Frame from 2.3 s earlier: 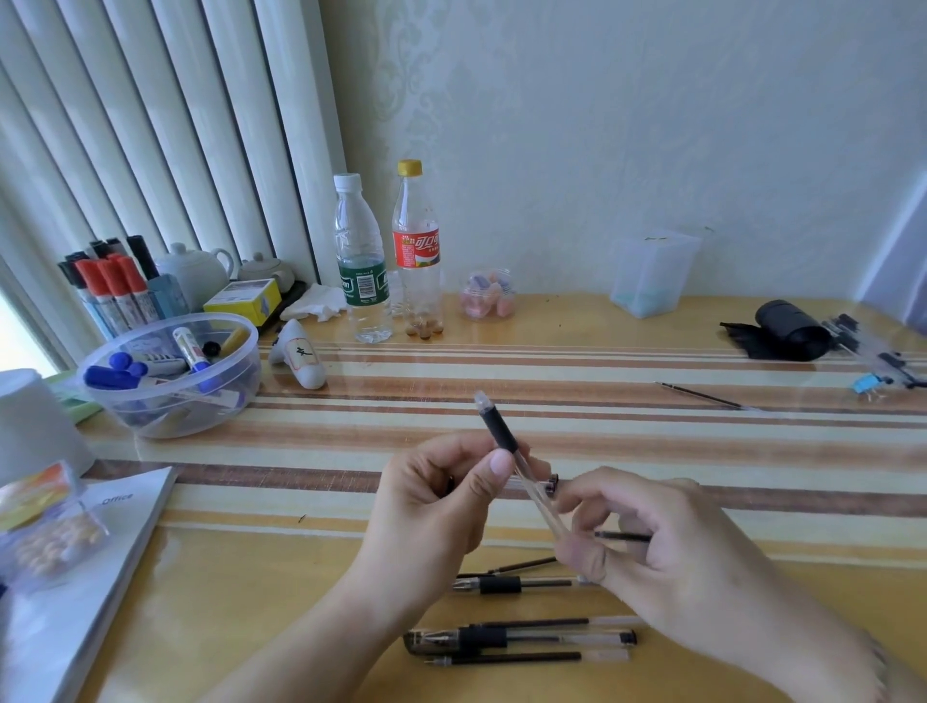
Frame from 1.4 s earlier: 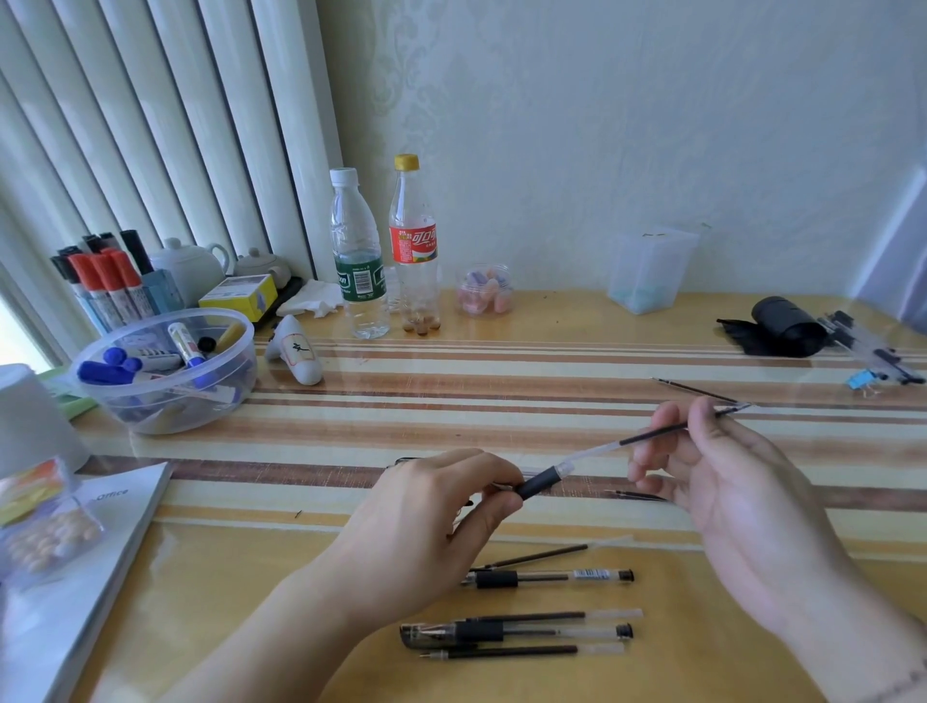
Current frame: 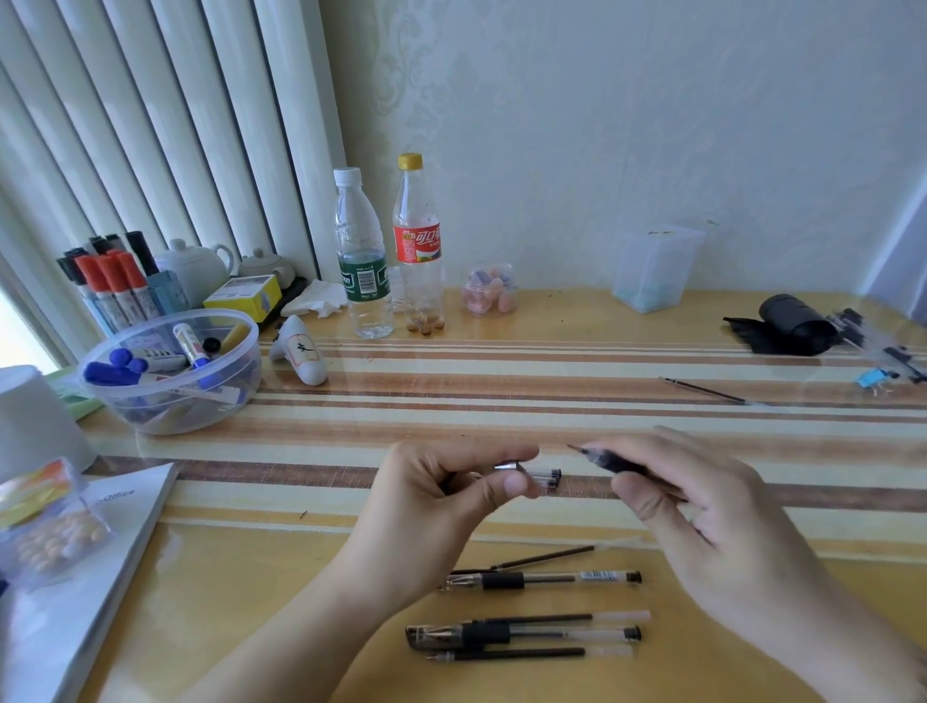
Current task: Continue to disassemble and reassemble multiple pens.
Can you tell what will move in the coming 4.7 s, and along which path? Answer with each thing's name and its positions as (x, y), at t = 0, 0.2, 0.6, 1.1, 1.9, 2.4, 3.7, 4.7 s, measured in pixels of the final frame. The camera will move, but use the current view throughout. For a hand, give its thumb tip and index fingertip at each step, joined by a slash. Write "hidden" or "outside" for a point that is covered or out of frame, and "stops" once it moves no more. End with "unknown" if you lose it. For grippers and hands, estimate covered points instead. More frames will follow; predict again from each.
clear gel pen with black grip: (649, 477) (623, 491) (604, 501) (596, 507) (587, 508) (587, 521) (576, 499) (550, 561)
left hand: (536, 471)/(544, 451) (518, 478)/(540, 449) (544, 489)/(551, 476) (553, 515)/(541, 492) (542, 506)/(528, 496) (544, 518)/(534, 517) (488, 487)/(525, 465) (460, 477)/(468, 461)
right hand: (620, 476)/(584, 445) (603, 494)/(563, 459) (588, 506)/(549, 467) (588, 508)/(579, 516) (570, 539)/(581, 514) (601, 508)/(617, 555) (590, 518)/(585, 489) (680, 492)/(685, 490)

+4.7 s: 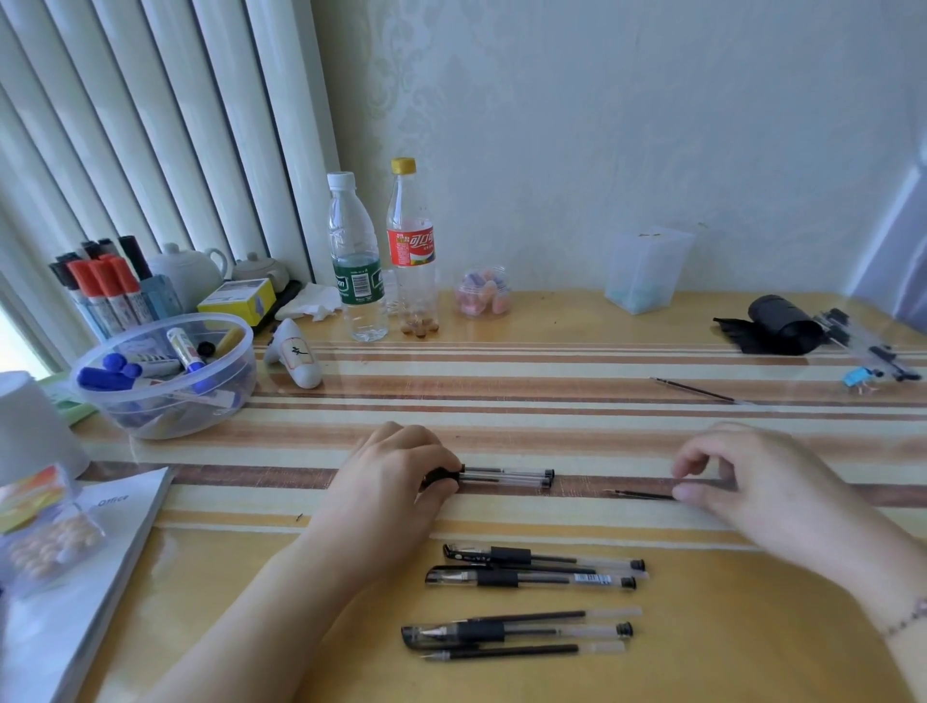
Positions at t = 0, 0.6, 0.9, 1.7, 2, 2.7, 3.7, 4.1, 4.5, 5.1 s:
clear gel pen with black grip: (492, 481) (485, 484) (517, 493) (536, 500) (560, 474) (550, 474) (674, 379) (649, 429) (629, 449) (627, 452)
black ink refill: (652, 496) (640, 453) (589, 465) (627, 500) (672, 451) (657, 461) (689, 425) (634, 485) (630, 496) (547, 480)
black ink refill: hidden hidden hidden hidden hidden hidden (522, 453) (551, 499) (557, 542) (557, 542)
left hand: (455, 478)/(462, 462) (453, 485)/(465, 480) (486, 481)/(504, 487) (513, 501)/(504, 503) (492, 468)/(477, 482) (482, 448)/(462, 493) (454, 441)/(458, 470) (469, 456)/(471, 474) (514, 485)/(513, 491) (489, 483)/(491, 483)
right hand: (671, 490)/(675, 488) (652, 454)/(656, 474) (583, 483)/(577, 506) (583, 504)/(586, 543) (647, 450)/(637, 510) (612, 453)/(613, 525) (666, 422)/(658, 461) (609, 493)/(661, 495) (596, 508)/(666, 503) (621, 488)/(633, 515)

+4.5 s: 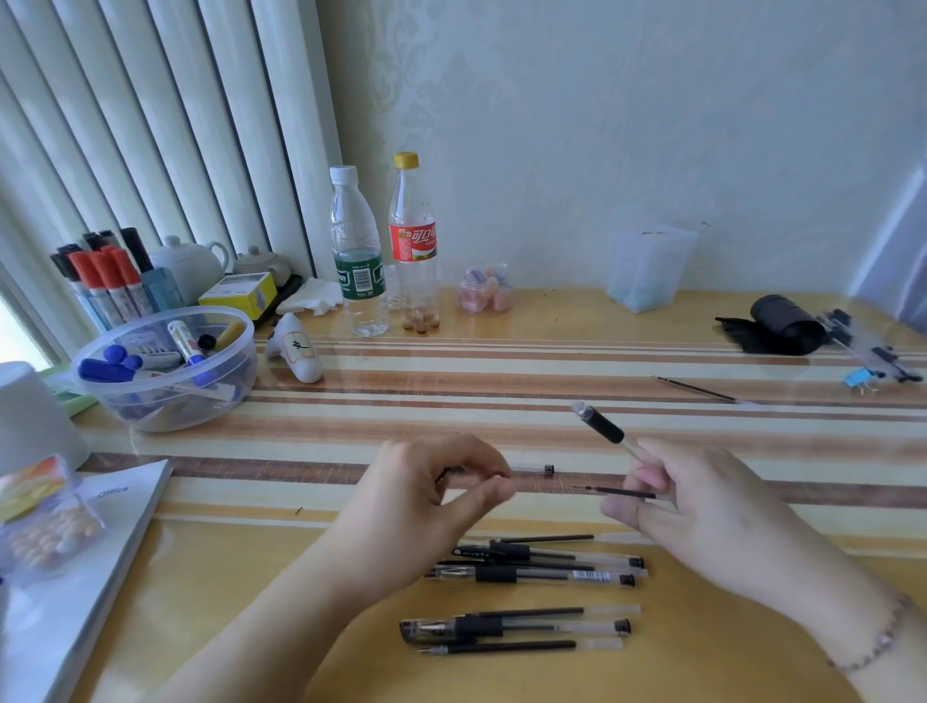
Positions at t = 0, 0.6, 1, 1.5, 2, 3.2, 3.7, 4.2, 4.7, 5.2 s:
clear gel pen with black grip: (630, 446) (628, 448) (660, 428) (653, 436) (655, 447) (580, 500) (578, 498) (581, 508) (573, 504) (575, 501)
black ink refill: (630, 493) (547, 476) (495, 412) (510, 435) (516, 459) hidden hidden hidden hidden hidden
left hand: (514, 481)/(513, 487) (489, 479)/(491, 479) (425, 435)/(421, 435) (439, 457)/(440, 459) (437, 472)/(439, 472) (507, 482)/(489, 464) (517, 497)/(500, 489) (526, 507)/(517, 497) (522, 497)/(507, 487) (522, 497)/(519, 489)
right hand: (596, 505)/(667, 501) (622, 485)/(633, 512) (668, 444)/(630, 434) (662, 451)/(622, 444) (661, 451)/(624, 448) (584, 517)/(572, 503) (581, 507)/(570, 503) (570, 521)/(581, 517) (574, 512)/(579, 517) (564, 513)/(581, 511)

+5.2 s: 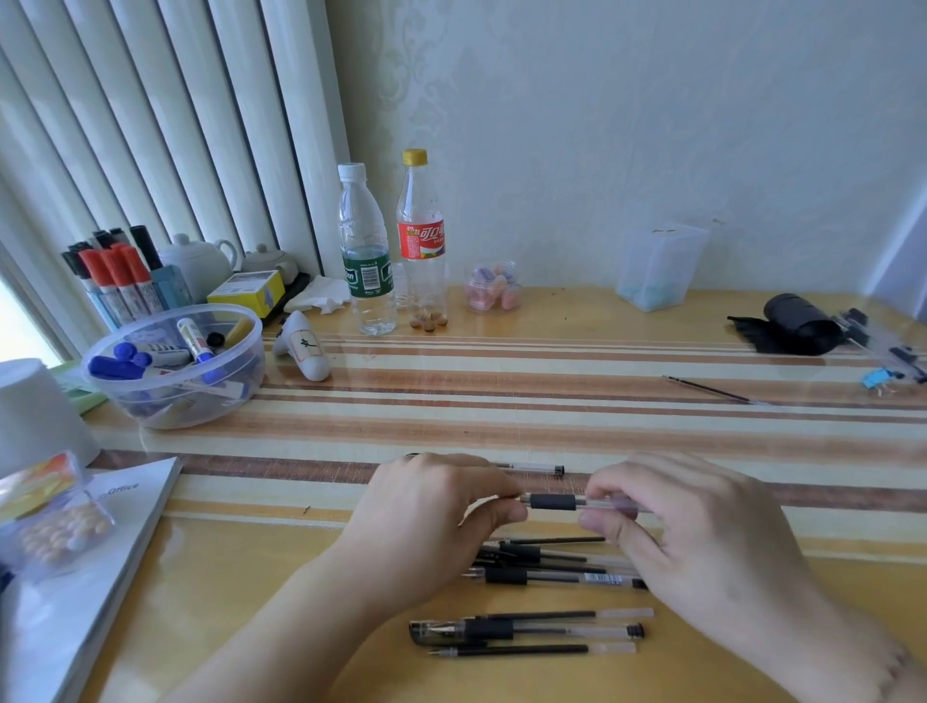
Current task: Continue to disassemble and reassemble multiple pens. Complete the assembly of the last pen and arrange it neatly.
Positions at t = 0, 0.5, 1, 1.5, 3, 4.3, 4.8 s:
clear gel pen with black grip: (587, 503) (595, 498) (598, 475) (599, 474) (569, 517) stops
clear gel pen with black grip: (514, 468) (514, 468) (514, 468) (514, 468) (514, 468) (452, 431) (506, 470)
black ink refill: (718, 393) (718, 393) (718, 393) (718, 393) (718, 393) (672, 363) (600, 453)
left hand: (533, 499)/(530, 490) (539, 486)/(530, 496) (494, 482)/(496, 460) (501, 472)/(508, 462) (452, 463)/(458, 444) (454, 435)/(459, 447) (507, 465)/(494, 478)
right hand: (576, 515)/(593, 514) (601, 495)/(611, 540) (606, 482)/(604, 471) (621, 487)/(605, 471) (587, 505)/(574, 484) (695, 376)/(687, 386) (567, 456)/(558, 480)

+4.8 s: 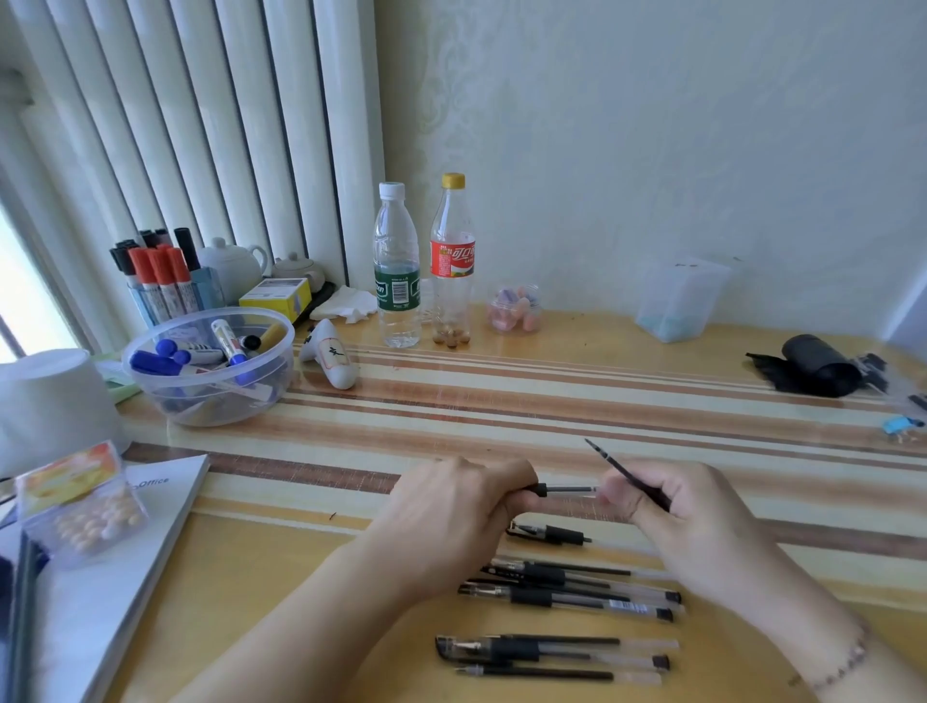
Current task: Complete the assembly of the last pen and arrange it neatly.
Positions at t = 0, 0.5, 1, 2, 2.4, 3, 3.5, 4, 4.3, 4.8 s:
clear gel pen with black grip: (558, 490) (584, 486) (586, 491) (664, 454) (684, 426) (662, 445) (580, 455) (653, 454) (648, 456) (646, 463)
black ink refill: (634, 480) (683, 482) (684, 489) (731, 472) (702, 476) (685, 485) (611, 504) (509, 403) (525, 415) (525, 426)
black ink refill: hidden hidden hidden (517, 432) (580, 469) (594, 522) stops
left hand: (540, 486)/(523, 497) (529, 474)/(520, 493) (525, 460)/(498, 499) (438, 411)/(440, 445) (504, 450)/(507, 479) (552, 480)/(554, 476) (579, 482)/(586, 492) (432, 400)/(442, 404) (443, 401)/(453, 406) (450, 405)/(458, 410)
right hand: (601, 481)/(588, 504) (648, 470)/(640, 523) (631, 474)/(652, 540) (697, 464)/(692, 493) (641, 486)/(665, 490) (637, 487)/(699, 513) (553, 523)/(614, 523) (677, 467)/(638, 464) (667, 471)/(630, 472) (665, 475)/(627, 476)

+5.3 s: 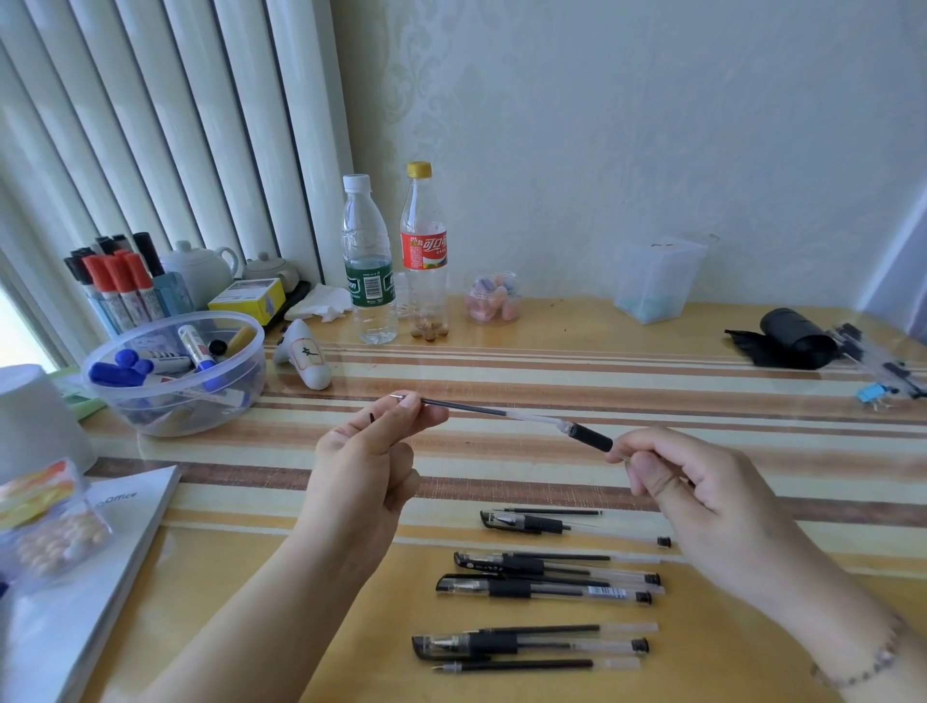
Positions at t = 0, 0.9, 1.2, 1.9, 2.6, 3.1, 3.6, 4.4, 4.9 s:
clear gel pen with black grip: (618, 449) (581, 480) (587, 478) (589, 479) (586, 490) (583, 508) (583, 513) (580, 516) (588, 490)
left hand: (415, 398)/(423, 402) (490, 434)/(509, 431) (510, 455)/(520, 455) (515, 463)/(513, 449) (523, 494)/(527, 484) (521, 506)/(530, 477) (512, 508)/(524, 503) (520, 501)/(512, 521) (491, 476)/(491, 445)
right hand: (638, 460)/(601, 467) (595, 500)/(574, 492) (602, 498)/(586, 481) (602, 495)/(590, 479) (598, 500)/(589, 489) (586, 508)/(611, 539) (573, 527)/(589, 518) (586, 506)/(610, 569) (590, 501)/(592, 501)

